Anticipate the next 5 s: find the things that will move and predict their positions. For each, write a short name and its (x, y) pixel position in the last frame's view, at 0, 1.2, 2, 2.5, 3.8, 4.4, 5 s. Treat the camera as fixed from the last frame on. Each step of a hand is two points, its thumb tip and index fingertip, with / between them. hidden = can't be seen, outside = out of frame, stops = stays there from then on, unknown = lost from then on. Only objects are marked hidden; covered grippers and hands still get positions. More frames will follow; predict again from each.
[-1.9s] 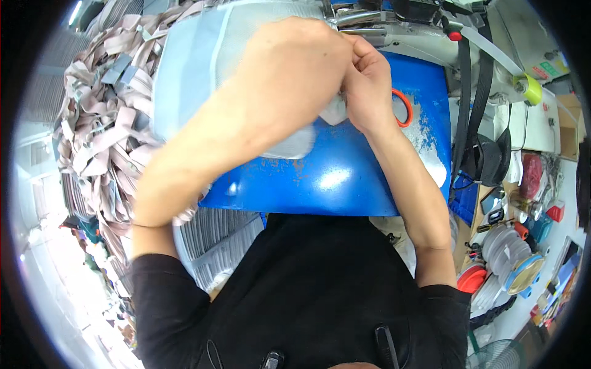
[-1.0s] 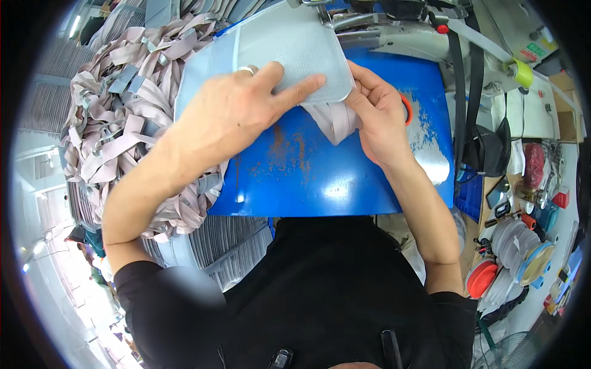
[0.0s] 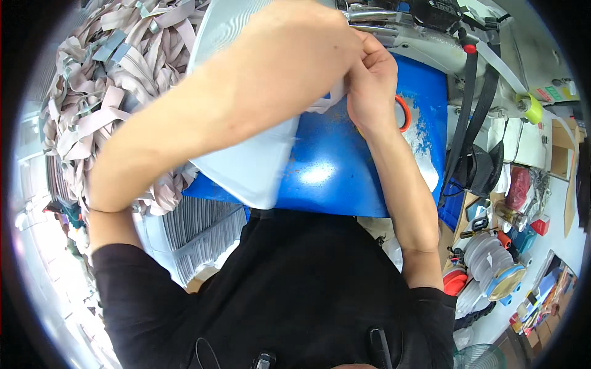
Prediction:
grey mesh and pink pouch panel with zipper band: (254, 111) (278, 55) (307, 36) (284, 88) (277, 65) (271, 13) (248, 56)
left hand: (310, 64)/(307, 59) (248, 107)/(331, 94) (277, 35)/(307, 16) (335, 65)/(358, 35) (316, 108)/(352, 97) (310, 35)/(339, 18) (282, 29)/(324, 20)
right hand: (340, 41)/(335, 33) (345, 80)/(333, 62) (337, 39)/(331, 30) (339, 61)/(340, 42) (343, 107)/(336, 98) (336, 31)/(334, 27) (334, 37)/(335, 31)

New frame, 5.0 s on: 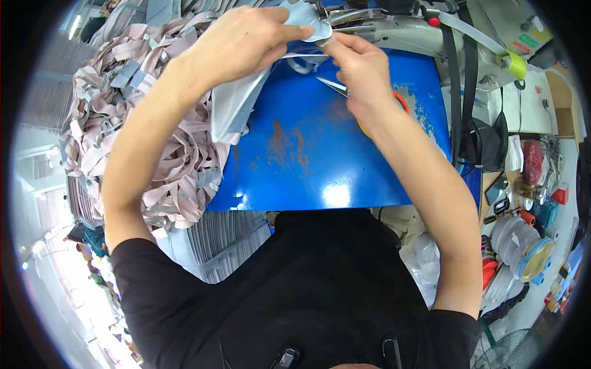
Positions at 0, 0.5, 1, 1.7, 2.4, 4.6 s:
grey mesh and pink pouch panel with zipper band: (254, 69) (260, 84) (275, 84) (309, 101) (297, 84) (249, 36)
left hand: (279, 43)/(312, 29) (298, 45)/(309, 33) (311, 50)/(318, 33) (306, 69)/(322, 39) (249, 66)/(238, 43) (216, 37)/(225, 28)
right hand: (324, 43)/(325, 39) (329, 40)/(327, 40) (330, 36)/(325, 39) (337, 70)/(332, 59) (333, 38)/(322, 37) unknown

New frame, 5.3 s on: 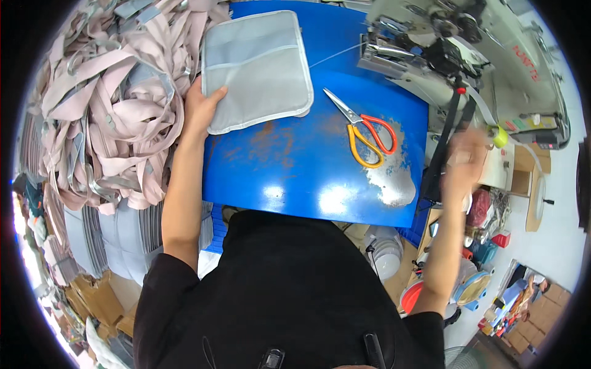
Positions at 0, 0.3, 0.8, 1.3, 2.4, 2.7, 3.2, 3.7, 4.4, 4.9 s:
grey mesh and pink pouch panel with zipper band: (257, 72) (254, 72) (254, 82) (295, 178) (283, 168) (276, 176) (324, 237) (324, 237) (275, 108) (280, 130)
red and yellow handled scissors: (363, 129) (362, 140) (365, 122) (397, 145) stops
plain light blue fabric panel: hidden hidden hidden hidden (78, 227) (62, 227) (222, 202) (287, 202) (282, 168) (286, 182)
left hand: (226, 89)/(220, 75) (225, 89)/(220, 75) (221, 83)/(220, 71) (282, 184)/(281, 159) (88, 233)/(79, 234) (72, 243)/(67, 242) (236, 272)/(255, 253) (247, 146)/(242, 152) (248, 100)/(244, 97) (245, 122)/(241, 116)
right hand: (457, 139)/(468, 131) (372, 165)/(375, 126) (360, 131)/(373, 112) (350, 140)/(353, 123) (308, 101)/(321, 89) (307, 103)/(312, 92) (289, 141)/(275, 140) (319, 170)/(322, 172) (310, 119)/(314, 115) (330, 140)/(334, 135)

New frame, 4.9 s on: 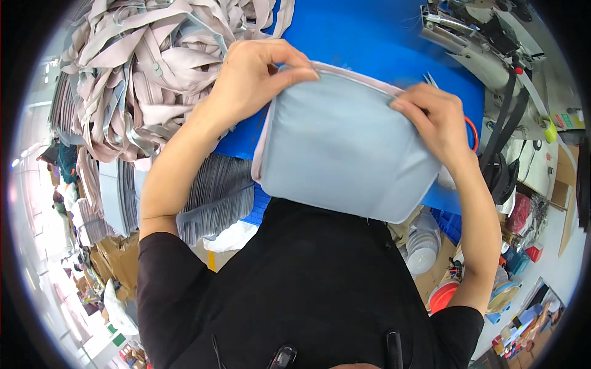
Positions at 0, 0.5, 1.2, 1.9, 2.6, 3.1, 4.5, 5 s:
grey mesh and pink pouch panel with zipper band: (351, 77) (365, 114) (367, 105) hidden hidden hidden hidden (457, 28)
plain light blue fabric panel: (346, 143) (346, 162) (346, 157) (360, 64) (363, 50) (370, 42) (385, 16) (383, 1)
left hand: (306, 76)/(302, 71) (310, 114)/(300, 107) (309, 93)/(299, 92) (406, 0)/outside outside outside (423, 57)/(430, 56) (413, 56)/(426, 41)
right hand: (394, 104)/(397, 101) (405, 145)/(423, 140) (405, 139)/(419, 136) (422, 63)/(411, 69) (428, 42)/(416, 47) (433, 48)/(420, 48) (422, 58)/(418, 53) (422, 20)/(414, 22)

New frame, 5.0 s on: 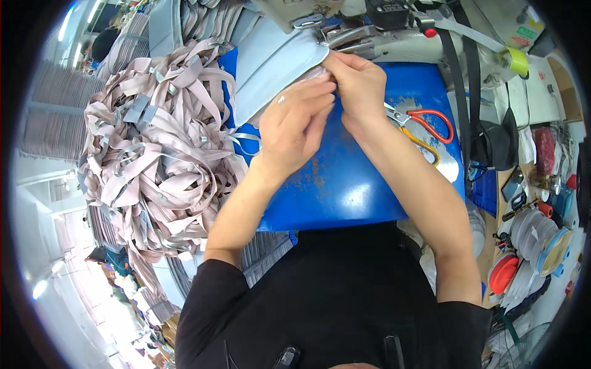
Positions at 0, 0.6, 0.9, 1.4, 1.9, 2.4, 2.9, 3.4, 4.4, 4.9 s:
grey mesh and pink pouch panel with zipper band: (312, 74) (297, 92) (294, 90) (273, 93) (299, 120) (287, 110) (314, 125) (334, 141) (325, 89) (306, 89)
plain light blue fabric panel: (275, 66) (256, 46) (266, 58) (254, 50) (252, 55) (285, 50) (235, 78) (275, 106) (268, 75) (264, 70)
left hand: (325, 101)/(325, 82) (263, 34)/(279, 31) (288, 112)/(285, 95) (331, 117)/(332, 111) (310, 95)/(319, 68) (250, 74)/(290, 56) (288, 93)/(314, 59) (331, 87)/(324, 56) (317, 77)/(328, 61) (303, 108)/(310, 79)
right hand: (322, 53)/(322, 55) (323, 53)/(326, 60) (320, 51)/(323, 59) (319, 71)/(318, 72) (323, 76)/(321, 67) (324, 74)/(322, 63) (328, 69)/(323, 60) (332, 88)/(327, 70) (328, 61)/(323, 58) (322, 62)/(321, 60)

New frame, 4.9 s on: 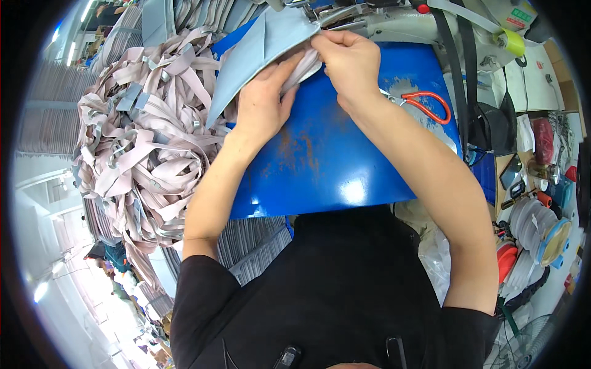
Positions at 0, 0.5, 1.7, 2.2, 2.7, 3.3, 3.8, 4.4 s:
grey mesh and pink pouch panel with zipper band: (300, 69) (280, 98) (341, 136) hidden hidden (320, 64) (271, 82) (268, 88)
plain light blue fabric panel: (257, 51) (306, 25) (278, 94) (297, 108) (281, 91) (252, 47) (263, 35) (283, 28)
left hand: (296, 88)/(304, 58) (279, 56)/(311, 16) (328, 66)/(327, 43) (355, 162)/(360, 136) (330, 127)/(348, 111) (308, 56)/(323, 36) (248, 65)/(301, 41) (269, 52)/(267, 41)
right hand: (315, 42)/(315, 40) (318, 57)/(311, 47) (333, 65)/(327, 53) (366, 143)/(356, 118) (354, 103)/(340, 95) (325, 41)/(318, 40) (313, 53)/(319, 41) (319, 44)/(320, 41)

